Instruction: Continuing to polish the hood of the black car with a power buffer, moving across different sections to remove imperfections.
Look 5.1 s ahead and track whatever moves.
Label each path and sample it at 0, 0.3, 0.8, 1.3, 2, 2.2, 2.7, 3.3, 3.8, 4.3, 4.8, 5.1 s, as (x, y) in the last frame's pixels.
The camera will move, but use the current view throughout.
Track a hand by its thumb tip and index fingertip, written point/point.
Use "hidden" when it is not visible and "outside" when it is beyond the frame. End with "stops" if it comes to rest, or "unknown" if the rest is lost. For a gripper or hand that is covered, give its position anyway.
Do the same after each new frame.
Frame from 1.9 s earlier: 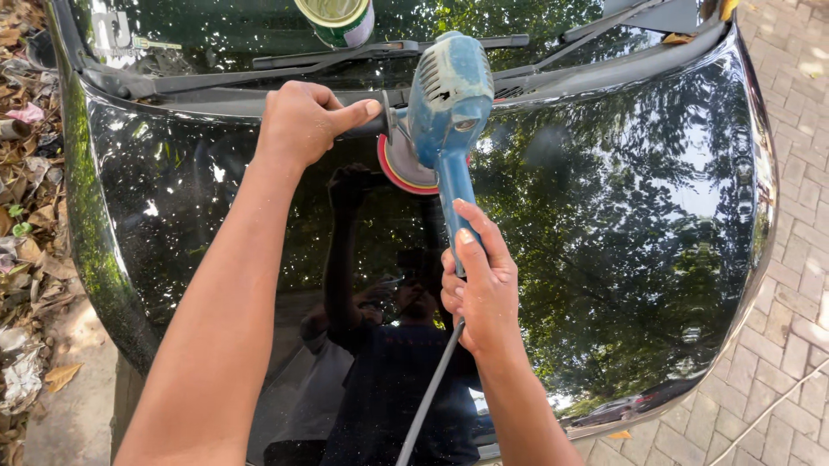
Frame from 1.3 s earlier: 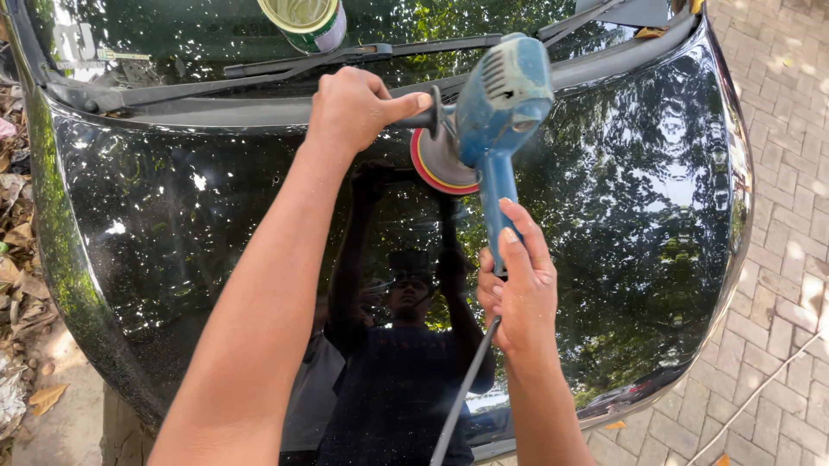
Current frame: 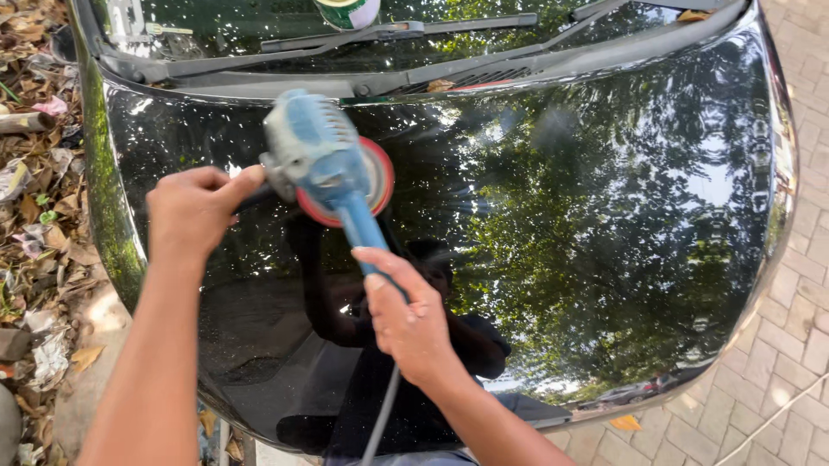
blue power buffer with red pad: (324, 162) (478, 159) (485, 184) (253, 230) (597, 229) (583, 228) (276, 260) (442, 265) (565, 277) (282, 312) (408, 338) (572, 345)
left hand: (259, 171)/(242, 202) (414, 146)/(379, 168) (419, 174)/(381, 196) (186, 251)/(184, 287) (541, 198)/(481, 219) (524, 202)/(472, 216) (218, 275)/(210, 306) (377, 264)/(348, 287) (507, 253)/(453, 270) (220, 331)/(214, 359) (345, 349)/(328, 367) (510, 333)/(465, 339)
right hand: (371, 281)/(357, 253) (497, 284)/(491, 253) (498, 315)/(493, 284) (331, 330)/(304, 314) (595, 353)/(594, 325) (583, 355)/(578, 327) (354, 361)/(333, 348) (479, 393)/(467, 367) (570, 405)/(568, 375) (361, 415)/(342, 403) (466, 459)/(452, 436) outside/(584, 448)

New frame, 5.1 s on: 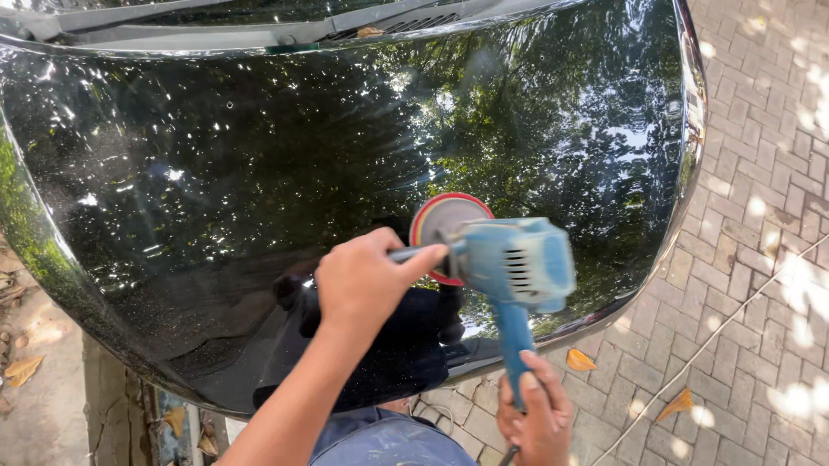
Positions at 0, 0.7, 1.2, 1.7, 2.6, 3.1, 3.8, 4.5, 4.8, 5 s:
blue power buffer with red pad: (503, 261) (270, 294) (344, 353) (533, 315) (334, 264) (474, 206) (230, 170) (475, 93) (326, 87) (169, 123)
left hand: (440, 251)/(401, 266) (196, 345)/(205, 344) (287, 391)/(294, 419) (470, 332)/(445, 348) (272, 291)/(274, 324) (390, 220)/(382, 210) (158, 203)/(155, 228) (405, 81)/(377, 108) (253, 105)/(234, 122) (96, 165)/(97, 187)
right hand: (525, 383)/(521, 358) (359, 377)/(342, 367) (435, 432)/(420, 421) (585, 422)/(579, 403) (420, 358)/(406, 340) (518, 315)/(509, 294) (325, 267)/(306, 243) (506, 216)/(501, 187) (387, 206)/(377, 175) (261, 221)/(241, 196)

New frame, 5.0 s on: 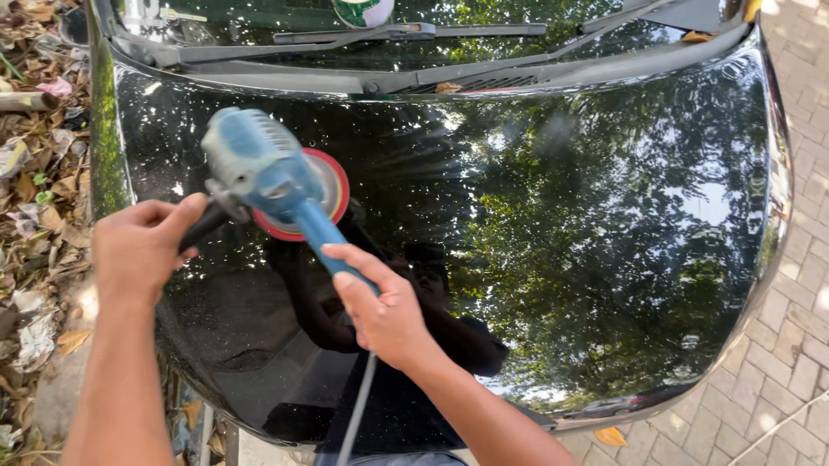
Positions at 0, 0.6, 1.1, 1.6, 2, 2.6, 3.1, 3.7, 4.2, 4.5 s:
blue power buffer with red pad: (272, 175) (406, 100) (546, 77) (337, 24) (535, 19) (472, 21) (638, 24) (335, 22) (67, 13) outside
left hand: (201, 202)/(196, 220) (335, 94)/(312, 125) (479, 56)/(436, 95) (282, 55)/(275, 93) (466, 40)/(448, 80) (398, 52)/(410, 60) (568, 31)/(566, 47) (271, 77)/(293, 61) (36, 89)/(49, 70) outside
right hand: (341, 280)/(324, 252) (444, 212)/(440, 176) (586, 179)/(584, 148) (431, 74)/(419, 51) (627, 80)/(616, 59) (556, 92)/(541, 74) (713, 107)/(702, 86) (443, 67)/(432, 55) (176, 37)/(168, 23) (78, 9)/outside

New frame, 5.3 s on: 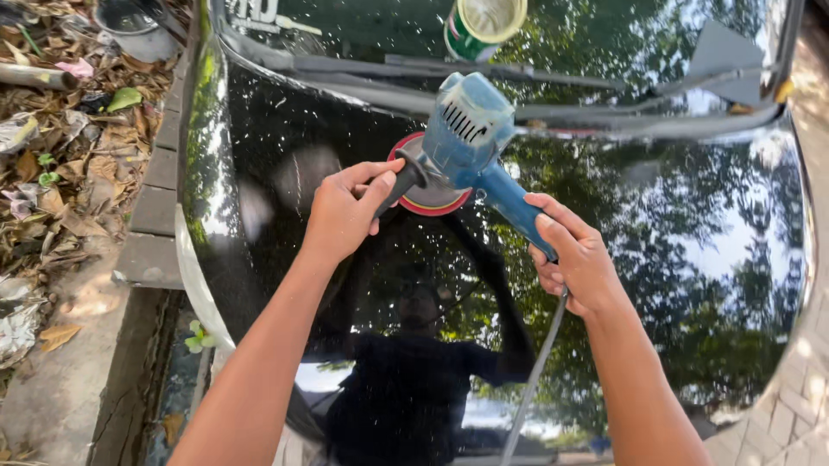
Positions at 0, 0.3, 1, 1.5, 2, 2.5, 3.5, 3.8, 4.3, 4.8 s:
blue power buffer with red pad: (461, 145) (479, 267) (415, 424) (374, 132) (366, 175) (331, 309) (285, 78) (333, 187) (364, 389) (311, 263)
left hand: (383, 184)/(396, 169) (396, 305)/(411, 288) outside/(341, 446) (290, 153)/(309, 149) (271, 190)/(293, 183) (255, 341)/(280, 319) (211, 105)/(233, 135) (246, 207)/(254, 237) (265, 393)/(271, 385) (215, 284)/(230, 307)
right hand: (544, 219)/(531, 196) (556, 361)/(541, 334) outside (406, 184)/(424, 238) (393, 232)/(406, 290) unknown

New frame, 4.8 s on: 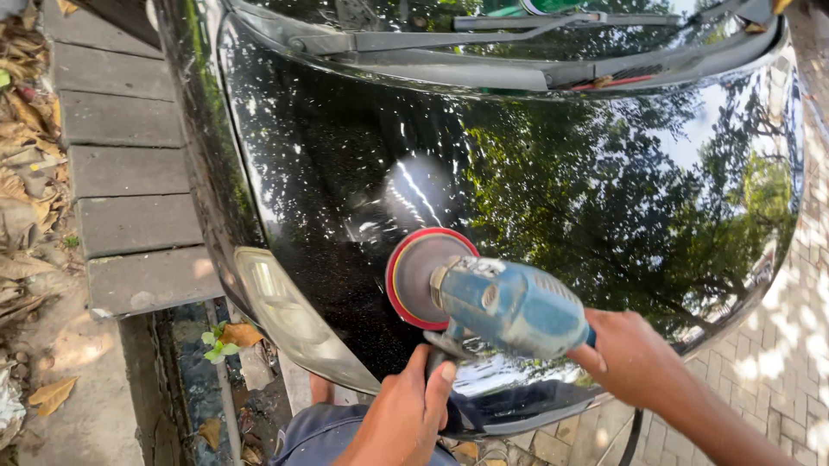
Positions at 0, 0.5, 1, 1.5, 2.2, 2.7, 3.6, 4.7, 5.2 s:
blue power buffer with red pad: (497, 303) (436, 169) (403, 122) (508, 335) (438, 300) (290, 55) (447, 326) (311, 77) (399, 198)
left hand: (448, 365)/(448, 376) (392, 232)/(405, 258) (348, 187)/(373, 225) (463, 395)/(465, 408) (391, 371)/(395, 401) (219, 109)/(252, 175) (398, 389)/(399, 427) (230, 181)/(231, 138) (324, 285)/(327, 252)
right hand: (565, 341)/(577, 350) (501, 195)/(545, 231) (473, 146)/(521, 190) (558, 371)/(581, 387) (493, 334)/(523, 358) (365, 108)/(419, 165) (500, 369)/(530, 396) (374, 128)/(431, 214) (450, 246)/(506, 305)

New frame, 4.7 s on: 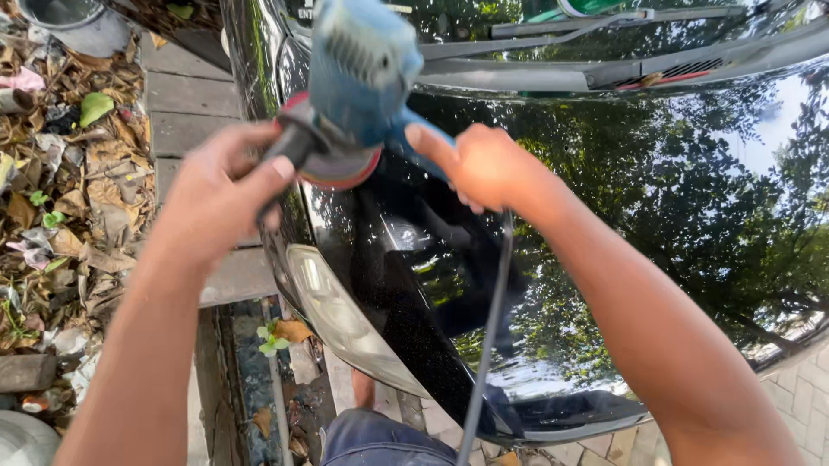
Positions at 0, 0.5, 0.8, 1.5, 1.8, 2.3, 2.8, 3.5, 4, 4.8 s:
blue power buffer with red pad: (358, 88) (435, 195) (522, 328) outside outside (542, 374) (506, 294) (552, 413) (516, 352) (536, 396)
left hand: (290, 180)/(291, 144) (367, 274)/(370, 244) (461, 412)/(462, 376) outside outside (493, 458)/(493, 428) (449, 381)/(449, 346) outside/(504, 460) (455, 428)/(459, 394) (469, 445)/(482, 420)
right hand: (412, 130)/(465, 209) (484, 240)/(540, 299) (570, 378)/(609, 413) outside outside (600, 418)/(616, 423) (554, 336)/(588, 369) outside (562, 404)/(565, 407) outside

